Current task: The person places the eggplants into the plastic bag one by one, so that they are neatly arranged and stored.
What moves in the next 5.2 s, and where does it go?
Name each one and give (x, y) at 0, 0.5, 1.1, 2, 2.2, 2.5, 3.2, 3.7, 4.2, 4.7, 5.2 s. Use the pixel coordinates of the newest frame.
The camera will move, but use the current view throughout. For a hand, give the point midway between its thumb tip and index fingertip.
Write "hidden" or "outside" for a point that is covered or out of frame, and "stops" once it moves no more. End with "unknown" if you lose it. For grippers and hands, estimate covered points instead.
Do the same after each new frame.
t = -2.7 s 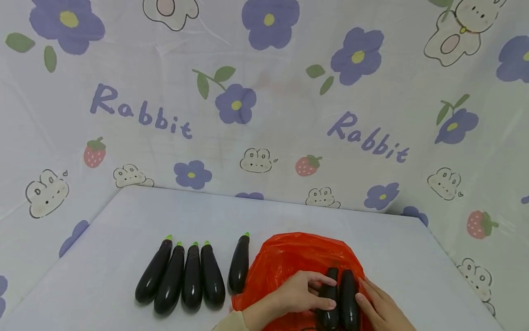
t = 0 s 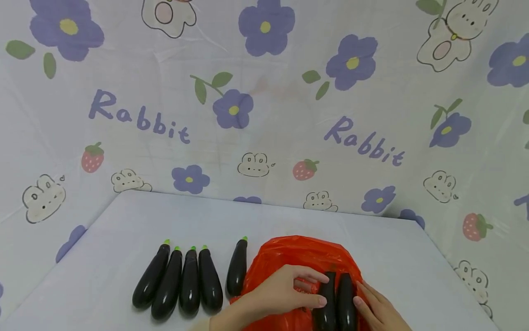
left hand: (323, 279) (247, 253) (166, 240) (154, 251) (155, 252) (157, 253) (159, 255) (162, 258) stops

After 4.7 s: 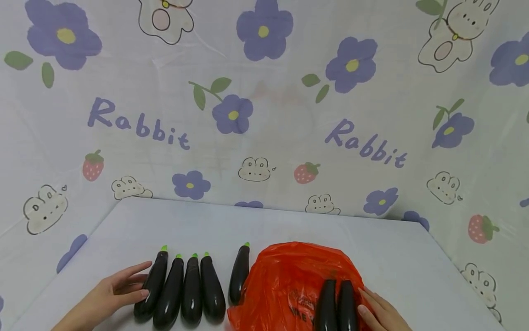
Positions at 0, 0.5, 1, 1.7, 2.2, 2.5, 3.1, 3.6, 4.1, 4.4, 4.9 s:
dark purple eggplant: (152, 285) (152, 286) (152, 285) (152, 285) (152, 285) (153, 285) (152, 285) (152, 285) (151, 283) (149, 274) (151, 271)

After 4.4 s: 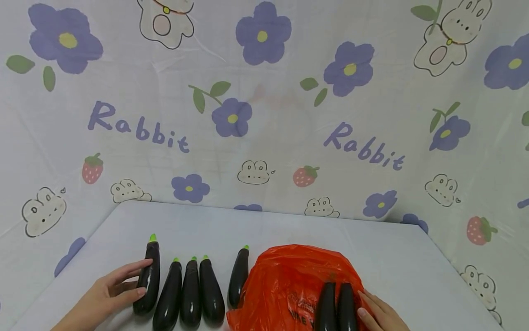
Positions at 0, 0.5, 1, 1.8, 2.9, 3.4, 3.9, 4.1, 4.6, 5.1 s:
dark purple eggplant: (148, 277) (150, 274) (152, 274) (154, 276) (160, 280) (171, 282) (196, 287) (207, 289) (243, 298) (265, 300)
left hand: (165, 262) (164, 260) (165, 259) (167, 262) (170, 265) (181, 268) (204, 270) (213, 273) (245, 282) (266, 284)

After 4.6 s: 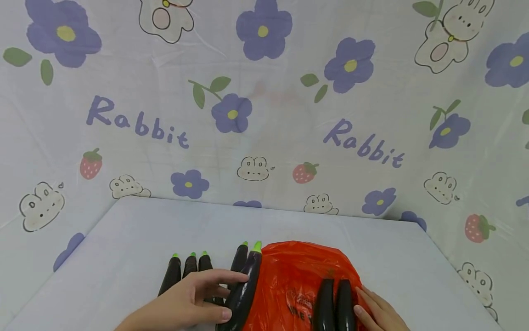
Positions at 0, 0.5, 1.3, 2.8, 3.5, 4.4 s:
dark purple eggplant: (242, 293) (263, 296) (278, 297) (299, 308) (303, 305) (304, 304)
left hand: (244, 278) (265, 280) (283, 282) (304, 299) (310, 293) (311, 293)

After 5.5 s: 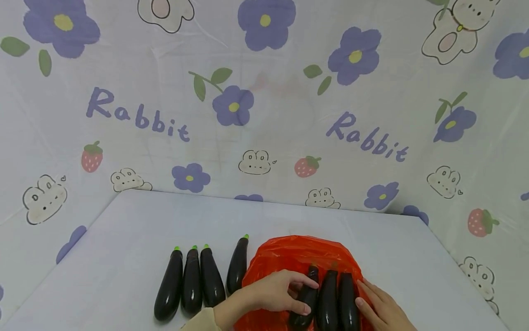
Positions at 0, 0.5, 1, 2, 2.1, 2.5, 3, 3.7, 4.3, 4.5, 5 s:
left hand: (312, 287) (313, 281) (312, 281) (226, 245) (215, 245) (184, 252) (184, 257) (185, 261) stops

